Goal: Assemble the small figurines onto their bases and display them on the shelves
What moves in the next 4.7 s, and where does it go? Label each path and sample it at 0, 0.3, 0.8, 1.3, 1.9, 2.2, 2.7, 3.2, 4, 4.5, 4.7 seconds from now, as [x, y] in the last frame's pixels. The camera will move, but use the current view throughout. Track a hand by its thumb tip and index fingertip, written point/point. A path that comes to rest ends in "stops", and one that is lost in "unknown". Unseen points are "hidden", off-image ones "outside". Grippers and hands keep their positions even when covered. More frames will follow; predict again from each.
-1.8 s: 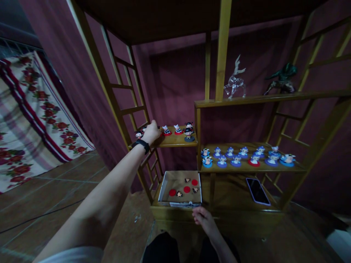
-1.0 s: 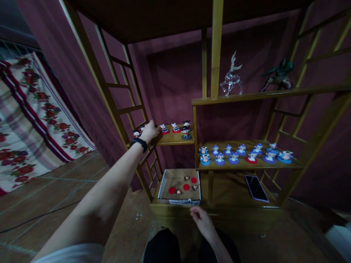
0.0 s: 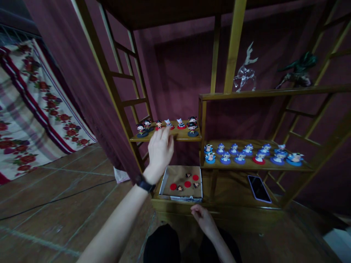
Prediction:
small black-haired figurine: [196, 185] [196, 185] hidden hidden hidden hidden [183, 178] [177, 177] [178, 173] stops
round red base: [188, 184] [188, 184] [188, 184] [188, 184] [188, 184] [188, 184] [188, 184] [188, 183] [185, 177] stops
left hand: [171, 141]/[172, 130] [177, 190]/[179, 188] [177, 176]/[179, 173] [186, 185]/[189, 183] [187, 188]/[190, 186] [186, 185]/[188, 181] [185, 181]/[186, 177] [180, 178]/[179, 174] unknown
right hand: [193, 210]/[191, 211] [194, 210]/[192, 211] [195, 184]/[192, 182] [194, 186]/[191, 185] [193, 184]/[192, 184] [187, 180]/[189, 182] [185, 178]/[184, 177] [189, 184]/[189, 180] [187, 175]/[186, 175] stops

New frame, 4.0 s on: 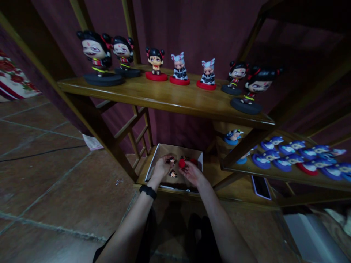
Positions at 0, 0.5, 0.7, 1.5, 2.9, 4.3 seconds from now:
small black-haired figurine: [173, 159] [176, 158] [176, 158] [177, 158] [183, 161] [188, 160]

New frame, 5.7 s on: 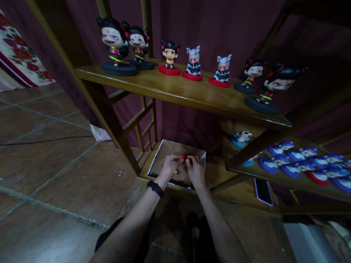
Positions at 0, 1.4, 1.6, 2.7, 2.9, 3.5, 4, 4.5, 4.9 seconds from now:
left hand: [186, 160]/[185, 158] [186, 161]/[182, 158] [187, 162]/[183, 159] [187, 163]/[187, 160] [186, 164]/[187, 159] [184, 166]/[187, 157] [185, 167]/[189, 157] [184, 166]/[187, 158] [188, 162]/[187, 160]

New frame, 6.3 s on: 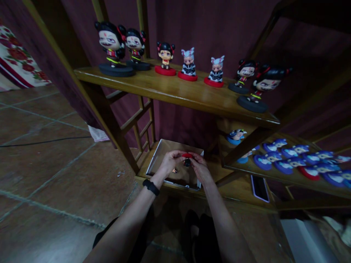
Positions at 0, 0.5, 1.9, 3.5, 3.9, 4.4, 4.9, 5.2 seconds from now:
small black-haired figurine: [187, 162] [188, 159] [186, 157] [185, 155] [186, 156] [191, 158] stops
left hand: [187, 159]/[188, 155] [187, 158]/[187, 154] [188, 162]/[189, 159] [186, 162]/[187, 158] [186, 164]/[186, 157] stops

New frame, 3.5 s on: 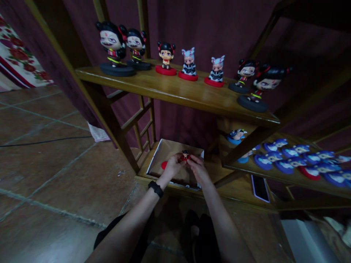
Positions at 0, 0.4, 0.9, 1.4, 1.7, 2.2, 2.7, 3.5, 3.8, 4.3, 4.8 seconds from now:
small black-haired figurine: [185, 155] [187, 156] [191, 158] [191, 159] [190, 159] [186, 157] [184, 157] [181, 163] [183, 175] [184, 206] [181, 215]
round red base: [184, 161] [185, 161] hidden hidden hidden [184, 162] [184, 163] [181, 171] [181, 182] [182, 217] [178, 227]
left hand: [187, 162]/[188, 158] [187, 164]/[186, 157] [186, 165]/[188, 155] [183, 166]/[189, 155] [185, 165]/[188, 156] [188, 164]/[189, 160] [187, 161]/[185, 162] [183, 167]/[183, 165] [184, 180]/[183, 176] [187, 212]/[185, 208] [183, 221]/[179, 216]
right hand: [189, 160]/[189, 155] [189, 161]/[189, 156] [190, 162]/[191, 158] [190, 163]/[191, 156] [190, 162]/[191, 158] [189, 161]/[190, 159] [188, 161]/[189, 158] [182, 168]/[183, 165] [184, 182]/[184, 177] [185, 216]/[186, 204] [179, 227]/[180, 212]

